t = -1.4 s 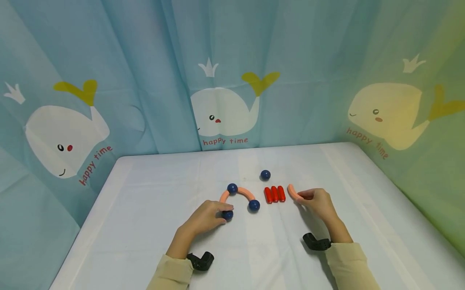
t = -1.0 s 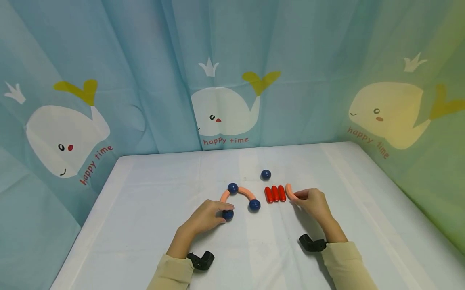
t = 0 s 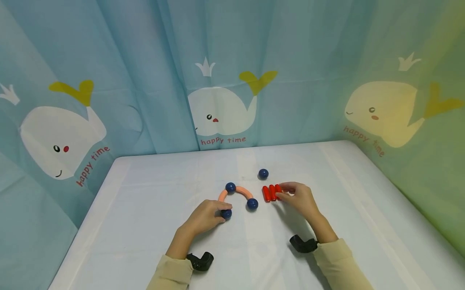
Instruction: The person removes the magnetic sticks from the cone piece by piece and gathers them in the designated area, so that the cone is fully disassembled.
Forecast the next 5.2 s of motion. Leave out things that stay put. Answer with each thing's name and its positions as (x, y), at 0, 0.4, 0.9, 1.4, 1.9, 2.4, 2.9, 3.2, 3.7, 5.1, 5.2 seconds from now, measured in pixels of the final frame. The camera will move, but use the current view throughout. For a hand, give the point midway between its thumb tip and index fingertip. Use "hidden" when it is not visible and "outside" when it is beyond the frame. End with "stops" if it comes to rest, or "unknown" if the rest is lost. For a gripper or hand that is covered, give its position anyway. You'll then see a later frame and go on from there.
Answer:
blue magnetic ball: (226, 213) (229, 214) (229, 215) (234, 216) (235, 216) (237, 215) (240, 213) (253, 197) (274, 176) stops
pink curved magnetic stick: (222, 197) (222, 198) (222, 198) (219, 202) (218, 201) (224, 208) (231, 215) stops
blue magnetic ball: (230, 188) (229, 188) (227, 189) (219, 194) stops
pink curved magnetic stick: (244, 191) (242, 190) (242, 190) (232, 189) stops
blue magnetic ball: (252, 204) (253, 202) (250, 197) (246, 192) stops
right hand: (287, 191) (255, 201) (249, 206) (242, 213) (239, 216) (241, 216) (247, 210) (260, 196) (280, 177) (284, 170) (284, 170)

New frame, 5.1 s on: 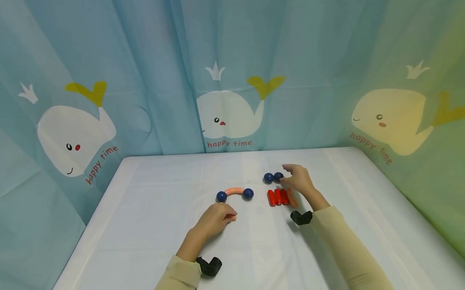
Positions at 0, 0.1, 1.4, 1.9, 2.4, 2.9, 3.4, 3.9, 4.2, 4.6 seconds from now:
pink curved magnetic stick: (232, 217) (233, 217) (228, 214) (228, 215) (239, 220) (262, 207) (287, 195) (299, 196) stops
left hand: (245, 217) (245, 217) (233, 199) stops
right hand: (290, 174) (290, 174) (245, 211) (241, 217) (253, 221) (274, 209) (298, 196) (311, 198) stops

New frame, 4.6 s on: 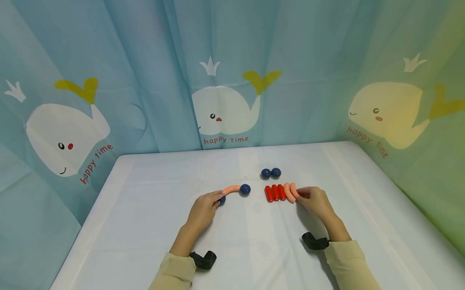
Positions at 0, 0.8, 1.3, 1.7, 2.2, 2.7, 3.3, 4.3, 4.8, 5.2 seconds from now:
blue magnetic ball: (221, 200) (227, 205) (232, 208) (236, 210) (238, 213) (241, 216) (247, 212) (288, 172) stops
pink curved magnetic stick: (231, 188) (233, 191) (233, 193) (233, 195) (230, 201) (227, 202) stops
blue magnetic ball: (245, 189) (246, 187) (244, 186) (244, 186) (235, 188) (227, 193) stops
left hand: (232, 198) (238, 206) (244, 210) (244, 208) (238, 205) (244, 217) stops
right hand: (306, 195) (276, 195) (251, 206) (244, 210) (245, 213) (249, 218) (253, 213) (295, 172) stops

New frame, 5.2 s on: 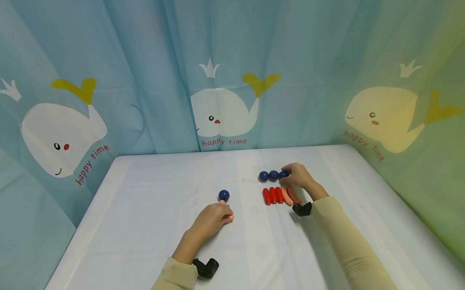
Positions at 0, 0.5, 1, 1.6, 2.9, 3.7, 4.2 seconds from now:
pink curved magnetic stick: (223, 203) (223, 203) (223, 205) (227, 213) (258, 205) (296, 190) (300, 194)
blue magnetic ball: (224, 195) (224, 195) (224, 195) (223, 196) (233, 184) (247, 177) (250, 176)
left hand: (241, 220) (241, 221) (242, 221) (233, 194) (244, 181) (258, 174) (261, 173)
right hand: (290, 175) (290, 173) (261, 192) (240, 212) (270, 208) (306, 192) (312, 197)

